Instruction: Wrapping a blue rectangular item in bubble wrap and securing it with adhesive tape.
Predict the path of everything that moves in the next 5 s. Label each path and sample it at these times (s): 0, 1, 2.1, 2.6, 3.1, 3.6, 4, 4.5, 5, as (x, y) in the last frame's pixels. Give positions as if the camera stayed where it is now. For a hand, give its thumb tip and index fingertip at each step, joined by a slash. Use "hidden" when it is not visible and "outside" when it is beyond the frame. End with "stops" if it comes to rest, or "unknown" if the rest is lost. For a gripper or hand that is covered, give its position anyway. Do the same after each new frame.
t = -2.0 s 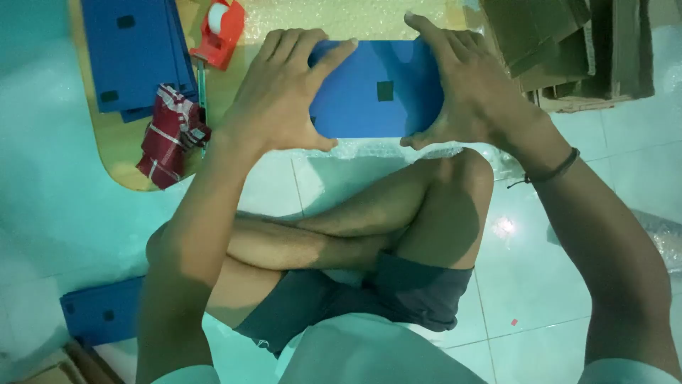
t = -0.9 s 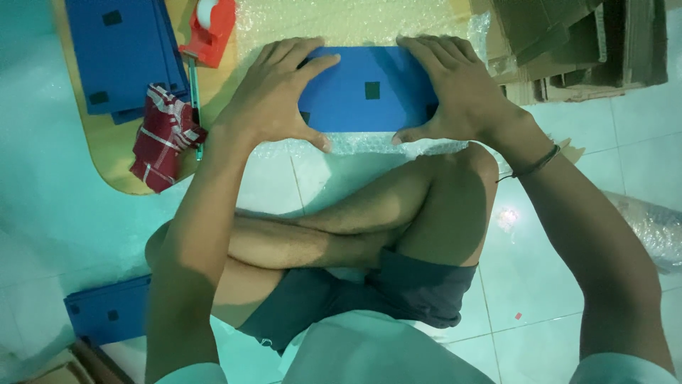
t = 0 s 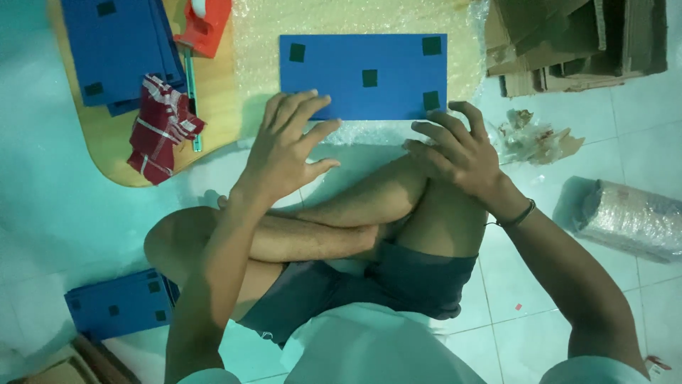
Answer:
left hand: (340, 158)/(342, 122) (334, 107)/(334, 109) (333, 95)/(338, 99) (331, 94)/(336, 105) (323, 163)/(328, 158) (307, 162)/(309, 153) (294, 160)/(299, 160) (394, 159)/(397, 149) (411, 94)/(417, 96)
right hand: (414, 142)/(418, 148) (417, 103)/(417, 92) (348, 102)/(357, 93) (349, 95)/(360, 88) (348, 98)/(355, 87) (348, 100)/(359, 90) (357, 95)/(361, 84) (415, 122)/(421, 94) (428, 111)/(431, 98)

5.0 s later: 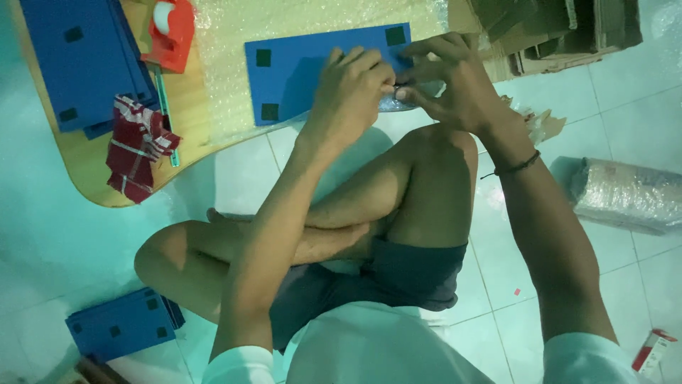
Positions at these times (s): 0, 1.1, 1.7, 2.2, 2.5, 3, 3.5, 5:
clear bubble wrap sheet: (320, 23) (329, 20) (324, 11) (321, 9) (324, 4) (321, 11) (326, 6) (320, 15)
left hand: (382, 82)/(388, 83) (360, 176)/(368, 168) (302, 158)/(293, 156) (328, 184)/(327, 176) (316, 136)/(313, 133) (299, 117)/(294, 112) (340, 124)/(331, 107) (305, 114)/(287, 102)
right hand: (401, 97)/(404, 83) (400, 99)/(403, 85) (408, 99)/(408, 85) (415, 99)/(417, 80) (410, 140)/(389, 126) (365, 125)/(370, 108) (365, 123)/(368, 98) (398, 97)/(415, 69)

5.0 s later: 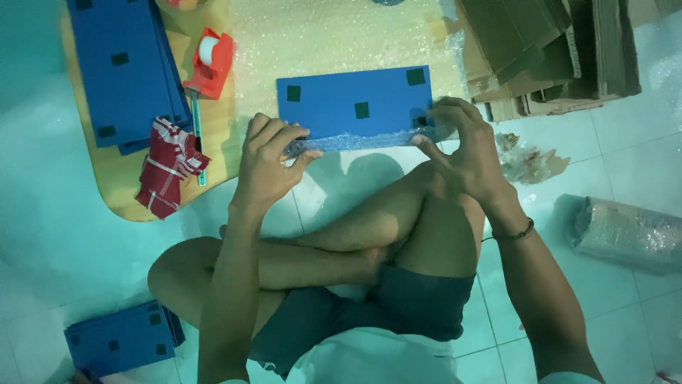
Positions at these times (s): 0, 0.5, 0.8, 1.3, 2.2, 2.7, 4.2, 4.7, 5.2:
red tape dispenser: (211, 63) (211, 63) (211, 63) (211, 63) (211, 63) (211, 63) (211, 63) (224, 40) (202, 62)
left hand: (324, 147)/(307, 134) (312, 140)/(304, 138) (306, 133)/(301, 132) (306, 133)/(301, 135) (332, 153)/(319, 141) (318, 146)/(312, 142) (295, 139)/(283, 106) (242, 42)/(208, 11) (223, 69)/(175, 21)
right hand: (412, 138)/(430, 113) (415, 133)/(424, 115) (428, 127)/(430, 117) (400, 154)/(388, 135) (381, 158)/(381, 134) (403, 148)/(401, 132) (351, 160)/(357, 129) stops

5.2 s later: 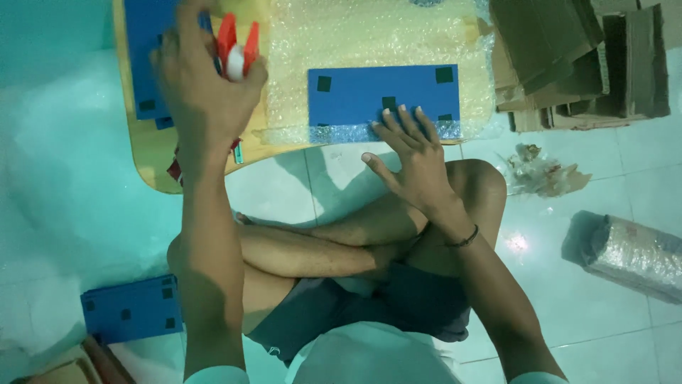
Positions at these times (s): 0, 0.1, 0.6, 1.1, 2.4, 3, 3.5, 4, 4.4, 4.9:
red tape dispenser: (238, 51) (250, 76) (308, 132) (330, 160) (318, 186) (323, 188) (327, 195) (330, 198) (256, 127) (236, 62)
piece of clear tape: hidden hidden hidden hidden hidden hidden hidden hidden (420, 168) (407, 165)
left hand: (255, 60)/(217, 11) (260, 66)/(221, 7) (311, 112)/(270, 64) (334, 204)/(307, 122) (312, 191)/(309, 159) (314, 196)/(308, 158) (315, 204)/(308, 167) (319, 210)/(311, 170) (267, 149)/(227, 117) (250, 70)/(219, 54)
right hand: (366, 157)/(378, 126) (366, 160)/(377, 125) (331, 196)/(357, 143) (347, 194)/(351, 162) (360, 201)/(364, 204) (370, 203)/(373, 206) (371, 204)/(374, 214) (374, 205)/(378, 215) (428, 178)/(415, 171) (405, 187)/(405, 167)

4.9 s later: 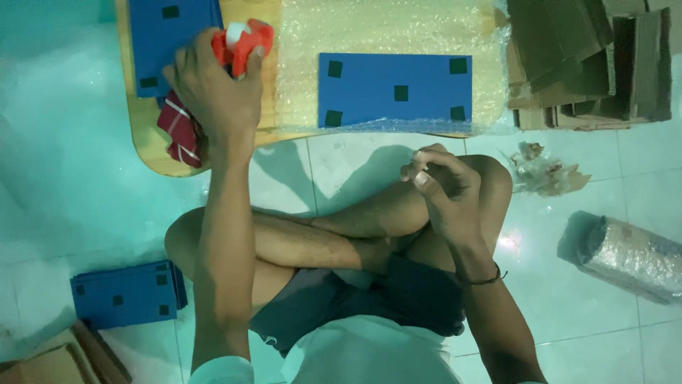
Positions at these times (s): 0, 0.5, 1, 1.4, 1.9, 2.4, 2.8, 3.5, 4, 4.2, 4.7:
red tape dispenser: (242, 44) (247, 59) stops
piece of clear tape: (418, 156) (390, 151) (374, 170) (347, 155) (343, 130) (339, 112) (356, 112) (355, 112) (354, 118) (355, 118) (354, 109)
left hand: (256, 53)/(225, 35) (335, 131)/(325, 99) (374, 176)/(375, 169) (342, 157)/(341, 157) (347, 141)/(339, 125) (341, 118)/(337, 113) (348, 111)/(350, 110) (351, 108)/(350, 105) (350, 116)/(347, 116) (348, 113)/(348, 114) (349, 109)/(346, 92)
right hand: (415, 178)/(415, 158) (395, 185)/(393, 157) (372, 198)/(369, 174) (386, 164)/(392, 135) (367, 120)/(380, 89) (367, 123)/(384, 101) stops

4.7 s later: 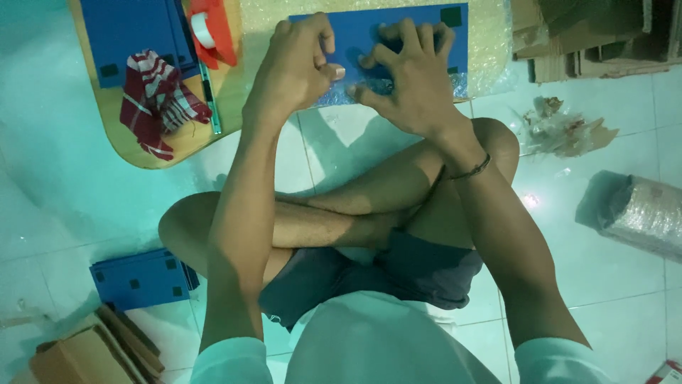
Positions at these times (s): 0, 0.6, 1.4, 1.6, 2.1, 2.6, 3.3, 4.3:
clear bubble wrap sheet: (375, 6) (370, 6) (369, 5) (368, 6) (369, 8) (368, 7) outside outside
red tape dispenser: (211, 30) (211, 30) (211, 30) (211, 30) (211, 30) (211, 30) (211, 30) (301, 83)
left hand: (334, 74)/(327, 54) (335, 54)/(321, 57) (338, 81)/(326, 66) (340, 77)/(328, 71) (340, 67)/(327, 62) (344, 67)/(329, 56) (340, 52)/(329, 44) (295, 113)/(259, 53)
right hand: (353, 93)/(370, 65) (350, 90)/(370, 63) (359, 92)/(371, 62) (361, 85)/(371, 63) (361, 86)/(371, 65) (369, 83)/(365, 60) (419, 64)/(427, 53) (396, 82)/(400, 26)

